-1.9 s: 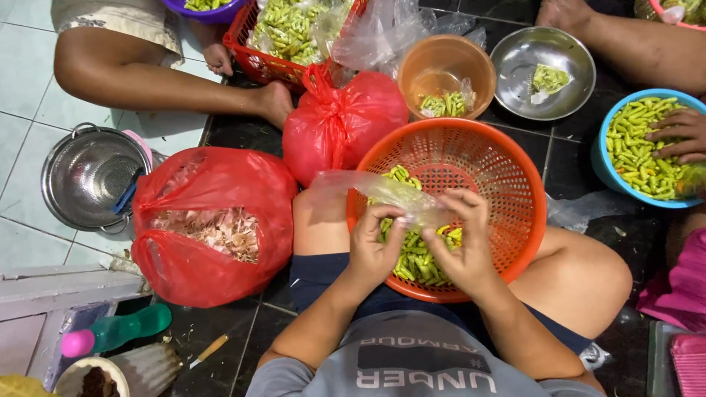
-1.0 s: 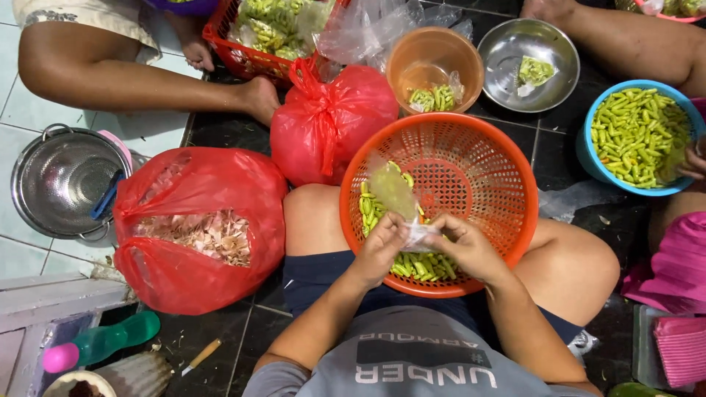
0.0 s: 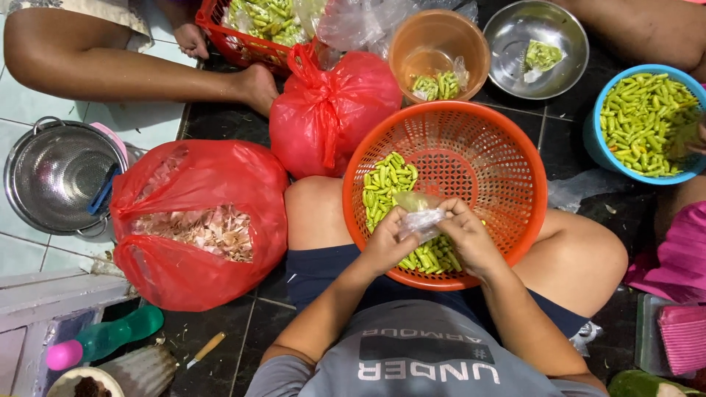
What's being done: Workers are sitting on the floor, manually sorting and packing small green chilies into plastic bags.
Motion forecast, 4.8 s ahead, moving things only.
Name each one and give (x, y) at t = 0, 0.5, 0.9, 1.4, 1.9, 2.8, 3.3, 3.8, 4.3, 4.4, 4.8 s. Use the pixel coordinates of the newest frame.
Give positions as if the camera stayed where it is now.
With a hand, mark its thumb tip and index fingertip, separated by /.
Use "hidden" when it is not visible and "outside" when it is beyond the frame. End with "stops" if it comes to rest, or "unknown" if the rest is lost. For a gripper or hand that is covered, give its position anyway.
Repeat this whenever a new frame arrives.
small clear plastic bag: (420, 217) (412, 211) (419, 223) (428, 217) (426, 215) (418, 203) (422, 206) stops
left hand: (418, 236)/(409, 225) (399, 221)/(401, 213) (429, 251)/(422, 192) (438, 247)/(449, 192) (442, 234)/(438, 187) (438, 223)/(422, 178) (439, 226)/(425, 183) stops
right hand: (434, 220)/(435, 210) (424, 228)/(429, 205) (434, 241)/(430, 217) (433, 231)/(429, 223) (433, 222)/(428, 221) (437, 274)/(450, 213) (435, 274)/(441, 228) (451, 255)/(453, 224) (473, 228)/(464, 206) (469, 226)/(459, 202) (448, 218)/(428, 202)

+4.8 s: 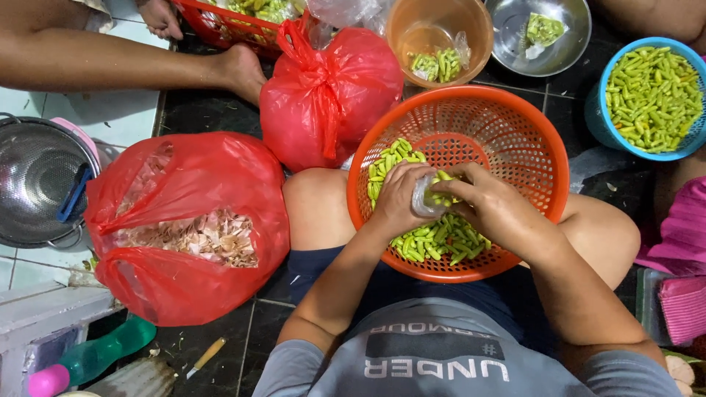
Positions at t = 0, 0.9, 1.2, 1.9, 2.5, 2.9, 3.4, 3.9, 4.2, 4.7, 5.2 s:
right hand: (457, 208)/(436, 193) (434, 193)/(436, 173) (445, 195)/(432, 194) (437, 197)/(435, 189) (437, 201)/(433, 190) (451, 193)/(449, 178) (430, 248)/(427, 217) (465, 222)/(459, 203) (470, 211)/(460, 195) (444, 205)/(432, 189) (454, 191)/(433, 184)

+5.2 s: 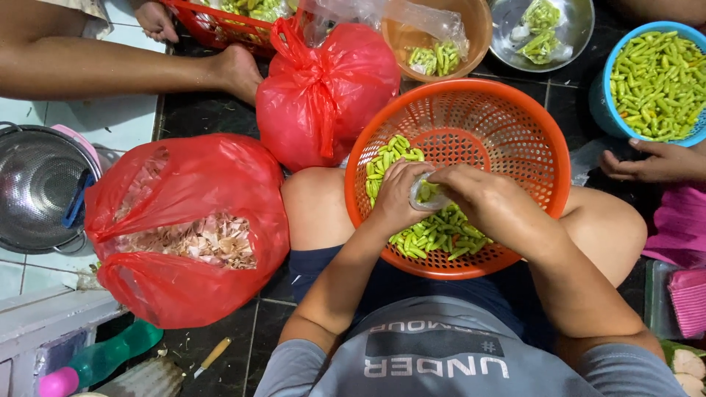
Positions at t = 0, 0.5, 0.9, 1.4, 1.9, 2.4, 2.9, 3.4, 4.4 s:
small clear plastic bag: (427, 193) (430, 190) (430, 178) (441, 184) (452, 192) (473, 182) (484, 162) (492, 138) (477, 216)
left hand: (442, 209)/(433, 167) (437, 209)/(418, 164) (418, 173)/(420, 162) (446, 213)/(436, 148) (437, 210)/(436, 205) (430, 213)/(433, 201) (438, 207)/(440, 199) (436, 170)/(423, 158) (477, 245)/(507, 199)
right hand: (456, 191)/(435, 184) (441, 184)/(440, 175) (446, 177)/(446, 164) (461, 185)/(466, 169) (458, 210)/(471, 166) (563, 153)/(573, 121) (610, 90)/(614, 85) (483, 136)/(467, 138) (447, 202)/(445, 191)

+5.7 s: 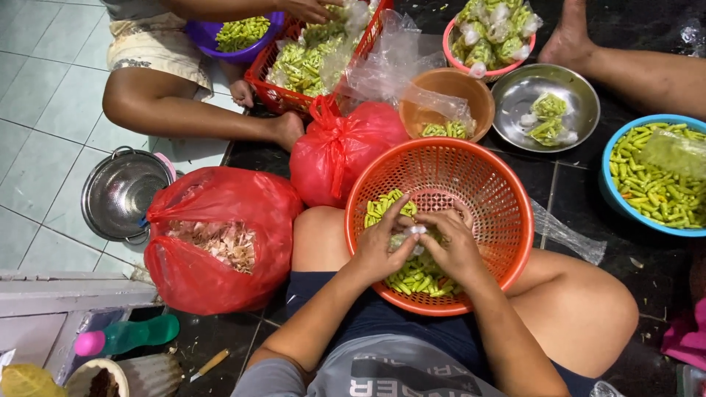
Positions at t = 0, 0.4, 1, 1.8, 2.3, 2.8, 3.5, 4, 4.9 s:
small clear plastic bag: (413, 240) (417, 244) (423, 241) (411, 244) (413, 150) (440, 141) stops
bunch of empty clear plastic bags: (386, 68) (386, 68) (386, 68) (386, 68) (386, 68) (386, 68) (400, 72) (380, 70) (330, 158)
left hand: (414, 240)/(405, 194) (420, 233)/(422, 214) (418, 235)/(426, 226) (409, 231)/(400, 205) (407, 127)/(403, 118) (421, 120)/(425, 109) (401, 116)/(391, 85) (380, 97)/(379, 104) (325, 208)/(319, 196)
right hand: (418, 238)/(419, 217) (418, 232)/(423, 226) (426, 231)/(429, 225) (411, 242)/(413, 229) (495, 218)/(528, 186) (508, 218)/(516, 184) (514, 226)/(519, 194) (519, 221)/(523, 188) (513, 218)/(519, 184)

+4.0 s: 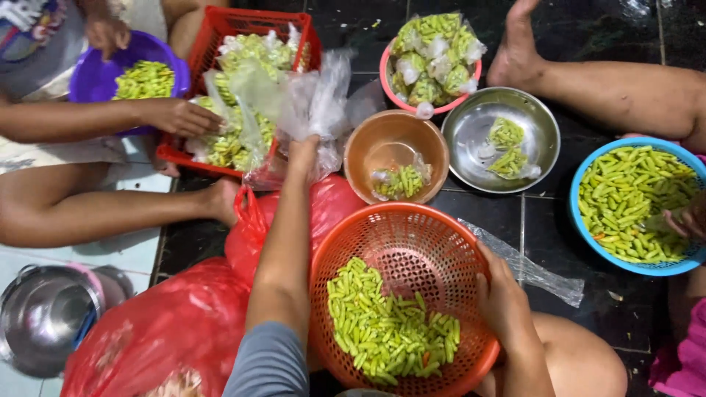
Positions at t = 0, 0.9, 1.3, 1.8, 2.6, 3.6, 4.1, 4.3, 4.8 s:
orange plastic colander: (405, 300) (400, 300) (398, 305) (403, 300) (401, 294) (394, 311) (384, 324) (374, 335) (389, 326)
bunch of empty clear plastic bags: (309, 110) (271, 216) (257, 254) (250, 264) (241, 273) (155, 316) (172, 313) (196, 305) (196, 305)
small clear plastic bag: hidden hidden hidden hidden hidden (94, 295) (278, 353) (316, 359) (383, 375)
left hand: (315, 139)/(316, 144) (278, 267)/(269, 252) (284, 313)/(258, 279) (315, 225)/(299, 181) (290, 304)/(288, 287) (151, 377)/(177, 331) (152, 340)/(195, 296) (191, 321)/(229, 289) (314, 323)/(337, 341)
right hand: (481, 280)/(480, 244) (474, 279)/(475, 241) (472, 282)/(474, 245) (474, 276)/(475, 240) (471, 272)/(473, 238) (453, 316)/(471, 289) (392, 352)/(395, 314) (374, 394)/(386, 309) (420, 371)/(426, 331)

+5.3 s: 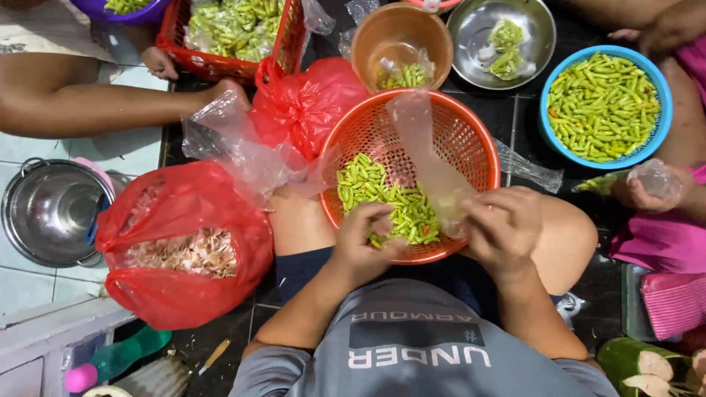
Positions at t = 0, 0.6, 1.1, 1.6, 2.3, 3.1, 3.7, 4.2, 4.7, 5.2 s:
small clear plastic bag: (430, 163) (404, 189) (421, 213) (426, 203) (407, 206) (408, 209) (390, 187) stops
left hand: (397, 232)/(386, 203) (392, 207)/(395, 198) (406, 230)/(405, 219) (404, 231)/(401, 214) (395, 220)/(394, 205) (411, 244)/(405, 191) (404, 207)/(395, 164) (407, 199)/(385, 162) (407, 202)/(388, 166) (404, 206)/(389, 165)
right hand: (467, 207)/(462, 203) (431, 215)/(415, 202) (435, 213)/(434, 197) (422, 220)/(420, 216) (411, 226)/(421, 205) (407, 228)/(413, 213) (413, 209)/(404, 195) (421, 245)/(410, 200) (426, 212)/(420, 202) (398, 203)/(387, 189)

